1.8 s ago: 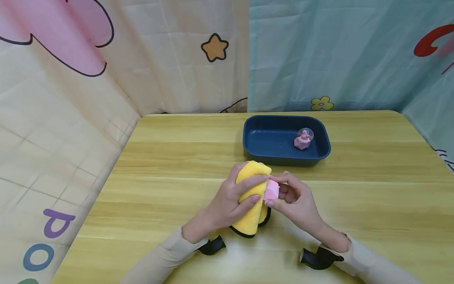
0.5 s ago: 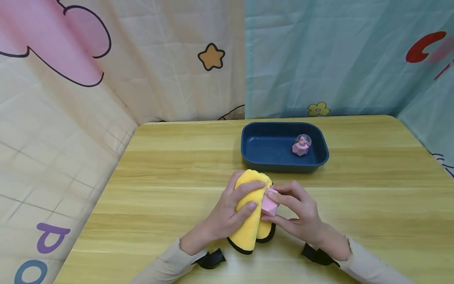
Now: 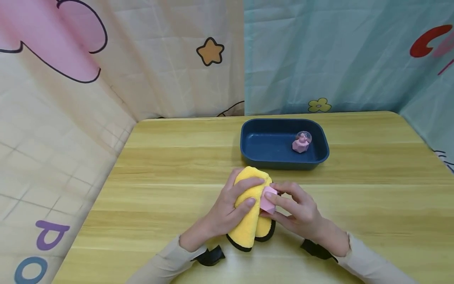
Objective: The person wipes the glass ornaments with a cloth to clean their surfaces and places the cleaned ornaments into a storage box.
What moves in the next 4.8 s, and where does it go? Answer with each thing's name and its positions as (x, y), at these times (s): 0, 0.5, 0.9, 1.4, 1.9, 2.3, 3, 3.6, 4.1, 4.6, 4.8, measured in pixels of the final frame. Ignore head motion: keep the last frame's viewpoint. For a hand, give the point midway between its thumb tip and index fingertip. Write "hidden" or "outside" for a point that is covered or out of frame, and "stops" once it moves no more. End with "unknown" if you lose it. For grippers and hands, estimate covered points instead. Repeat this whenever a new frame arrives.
right hand: (263, 208) (266, 206) (267, 202) (268, 197) (270, 194) (269, 193) (270, 201) (270, 205) (268, 204) stops

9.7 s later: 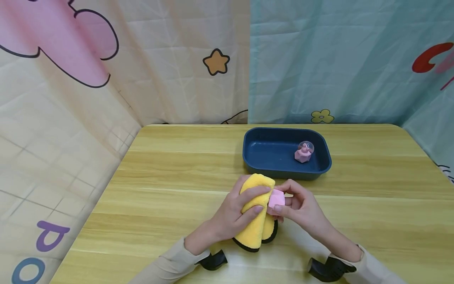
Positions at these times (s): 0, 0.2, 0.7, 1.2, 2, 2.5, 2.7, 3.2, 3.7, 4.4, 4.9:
left hand: (265, 200) (264, 197) (262, 193) (262, 190) (262, 190) (263, 193) (264, 195) (266, 200) (265, 198) (265, 197) (263, 191)
right hand: (272, 201) (271, 201) (269, 204) (269, 207) (269, 209) (270, 207) (270, 205) (273, 203) (272, 201) (267, 208) (266, 206)

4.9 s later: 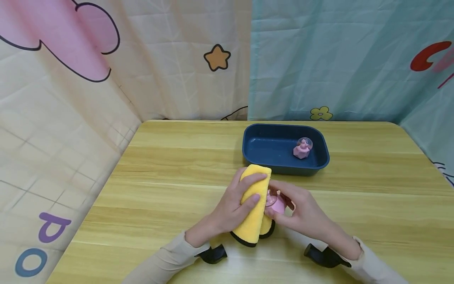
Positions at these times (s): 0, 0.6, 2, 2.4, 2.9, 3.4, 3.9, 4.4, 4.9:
glass globe ornament with pink base: (274, 202) (277, 190) (269, 194) (267, 198) (267, 198) (269, 195) (271, 194) stops
left hand: (262, 186) (264, 189) (258, 186) (258, 186) (258, 184) (258, 185) (261, 192) stops
right hand: (265, 200) (275, 187) (267, 199) (264, 205) (265, 206) (268, 201) (271, 194) stops

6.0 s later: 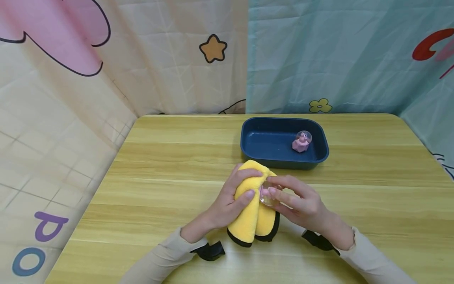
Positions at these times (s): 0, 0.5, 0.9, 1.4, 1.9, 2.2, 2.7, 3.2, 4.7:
left hand: (258, 183) (258, 183) (260, 186) (263, 191) (266, 195) (264, 193) (262, 189) stops
right hand: (268, 201) (268, 201) (269, 198) (271, 195) (274, 192) (273, 191) (270, 195) (269, 199) (269, 199)

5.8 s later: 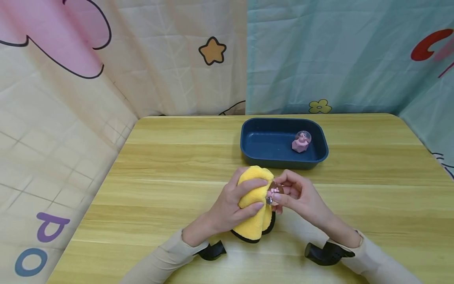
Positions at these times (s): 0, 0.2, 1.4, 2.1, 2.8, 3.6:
left hand: (264, 194) (263, 192) (259, 186) (262, 192) (265, 198) (261, 195)

